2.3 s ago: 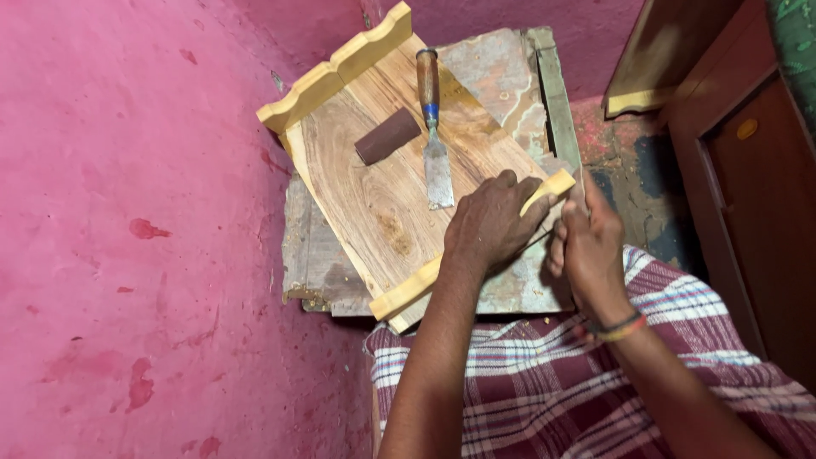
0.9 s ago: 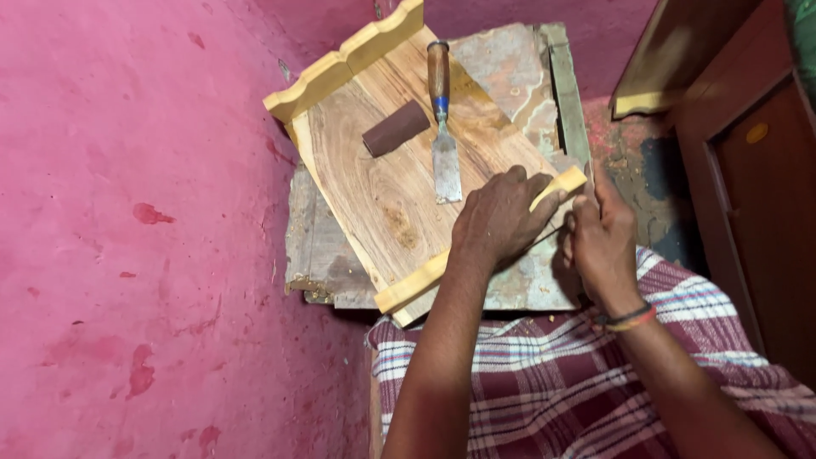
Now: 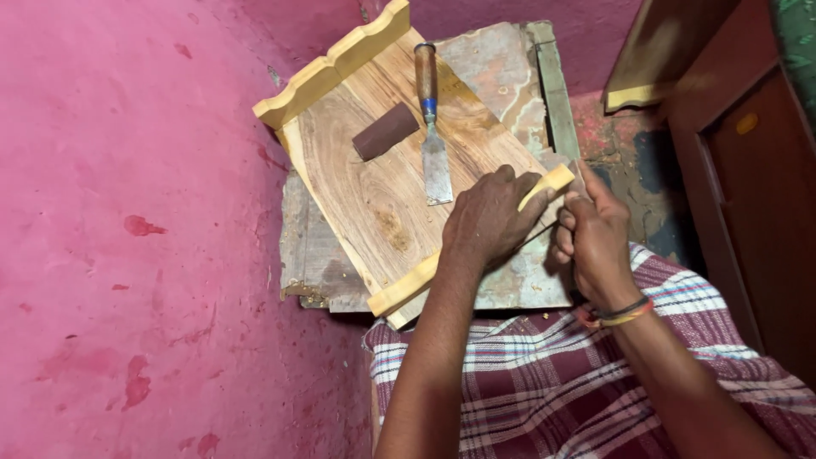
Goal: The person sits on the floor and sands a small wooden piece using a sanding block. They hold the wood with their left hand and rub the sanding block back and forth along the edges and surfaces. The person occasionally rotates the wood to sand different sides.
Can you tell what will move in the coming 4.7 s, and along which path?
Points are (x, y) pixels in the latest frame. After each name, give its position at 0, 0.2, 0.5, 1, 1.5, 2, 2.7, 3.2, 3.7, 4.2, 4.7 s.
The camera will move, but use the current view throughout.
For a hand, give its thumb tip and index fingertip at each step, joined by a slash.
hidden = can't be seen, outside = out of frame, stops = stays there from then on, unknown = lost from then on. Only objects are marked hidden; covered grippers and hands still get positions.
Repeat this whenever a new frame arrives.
right hand: (567, 196)/(579, 153) (574, 211)/(585, 170) (578, 209)/(577, 170) (574, 211)/(575, 174) (569, 198)/(572, 162) (568, 212)/(573, 175) (571, 204)/(572, 173) (575, 204)/(569, 173) (580, 213)/(577, 179) (581, 195)/(572, 161) (589, 199)/(573, 170)

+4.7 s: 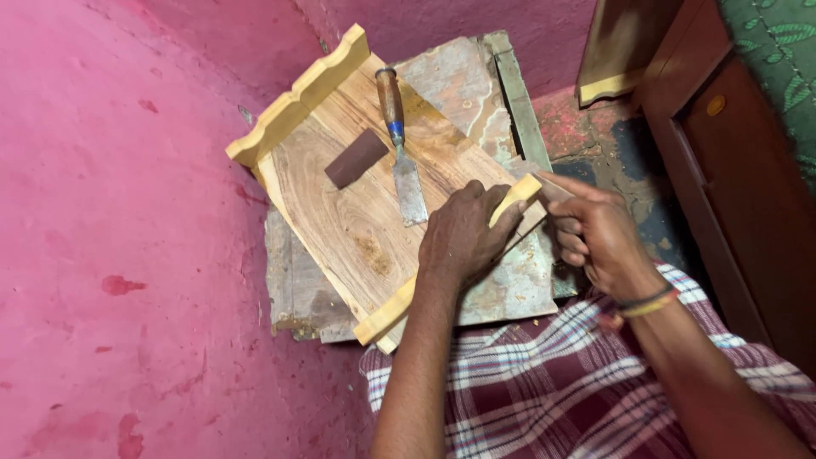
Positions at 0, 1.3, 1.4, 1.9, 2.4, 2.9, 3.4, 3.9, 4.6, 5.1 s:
flat metal file: (553, 193) (551, 191) (548, 195) (554, 198) (547, 198) (550, 206) (546, 211) (542, 201) (544, 211) (540, 201)
right hand: (557, 205)/(539, 177) (552, 202)/(532, 176) (548, 208)/(534, 177) (557, 214)/(537, 183) (546, 210)/(532, 181) (556, 225)/(543, 193) (547, 230)/(534, 193) (537, 214)/(533, 176) (539, 232)/(536, 188) (533, 218)/(533, 178)

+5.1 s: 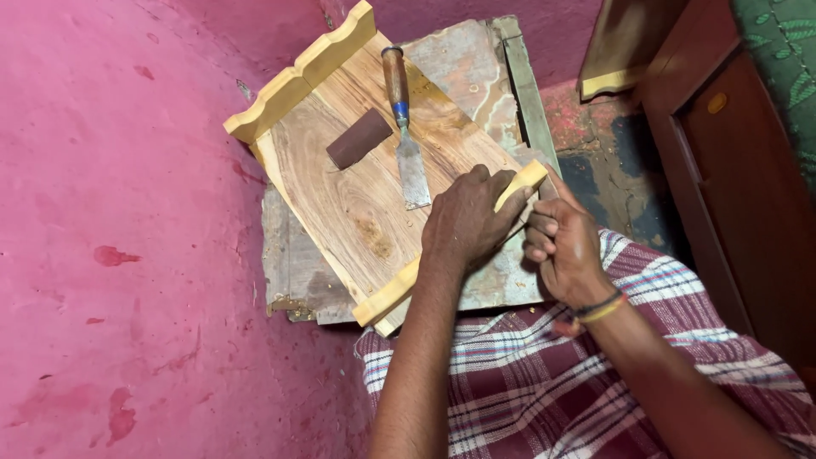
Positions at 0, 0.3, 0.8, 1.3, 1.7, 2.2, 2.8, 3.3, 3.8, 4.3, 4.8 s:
flat metal file: (548, 190) (551, 190) (556, 192) (559, 194) (560, 189) (564, 187) (561, 184) (561, 177) (561, 181) (559, 178) (563, 187)
right hand: (541, 206)/(542, 168) (545, 206)/(542, 167) (553, 207)/(548, 165) (555, 213)/(556, 168) (556, 208)/(555, 163) (562, 209)/(550, 165) (564, 206)/(551, 168) (563, 196)/(545, 158) (564, 204)/(546, 161) (561, 197)/(540, 161) (567, 206)/(544, 168)

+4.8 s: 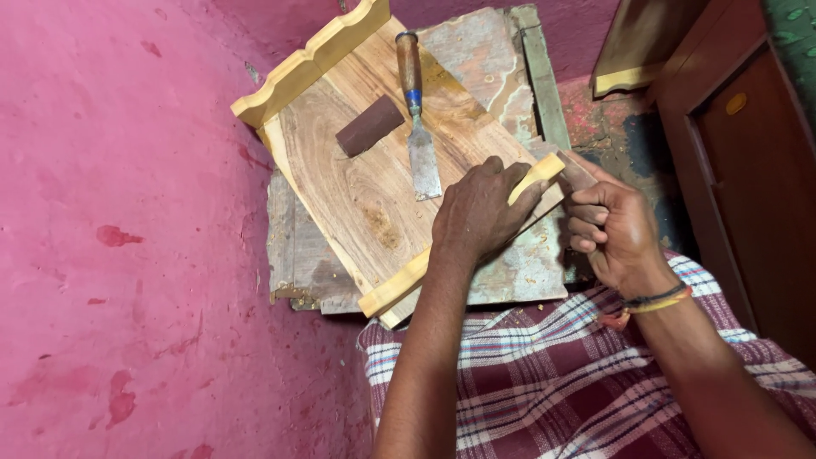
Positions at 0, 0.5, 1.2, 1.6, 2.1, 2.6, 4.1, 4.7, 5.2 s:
flat metal file: (578, 175) (571, 172) (571, 174) (574, 178) (568, 174) (572, 181) (563, 182) (566, 184) (566, 190)
right hand: (582, 194)/(558, 155) (573, 191)/(554, 151) (573, 192)/(550, 152) (577, 196)/(554, 156) (569, 191)/(553, 151) (571, 198)/(553, 155) (561, 201)/(551, 156) (561, 203)/(554, 160) (564, 209)/(558, 168)

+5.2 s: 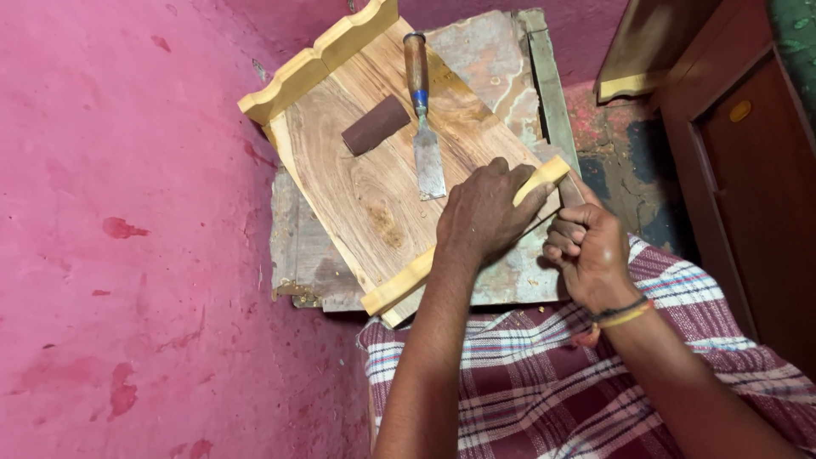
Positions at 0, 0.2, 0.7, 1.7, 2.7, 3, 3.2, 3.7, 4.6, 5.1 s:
flat metal file: (570, 193) (568, 188) (569, 182) (569, 186) (565, 186) (565, 184) (565, 193) (566, 186) (570, 173) (571, 182)
right hand: (568, 211)/(562, 170) (563, 203)/(563, 168) (565, 194)/(557, 158) (573, 194)/(567, 169) (562, 196)/(559, 161) (559, 194)/(556, 161) (563, 203)/(561, 169) (563, 193)/(560, 159) (566, 182)/(565, 150) (568, 196)/(571, 157)

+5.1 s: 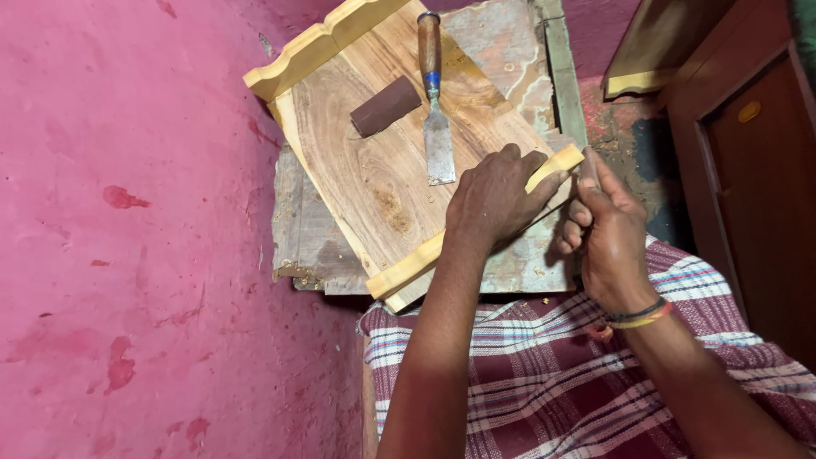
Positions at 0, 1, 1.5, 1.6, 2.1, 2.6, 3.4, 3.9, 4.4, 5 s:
flat metal file: (588, 172) (593, 167) (591, 173) (592, 166) (591, 164) (591, 156) (590, 168) (590, 152) (595, 172) (590, 172)
right hand: (584, 186)/(588, 147) (583, 183)/(589, 143) (581, 188)/(590, 147) (585, 181)/(593, 143) (579, 176)/(590, 136) (581, 171)/(592, 129) (577, 184)/(588, 141) (581, 170)/(589, 127) (582, 192)/(594, 148) (575, 190)/(589, 143)

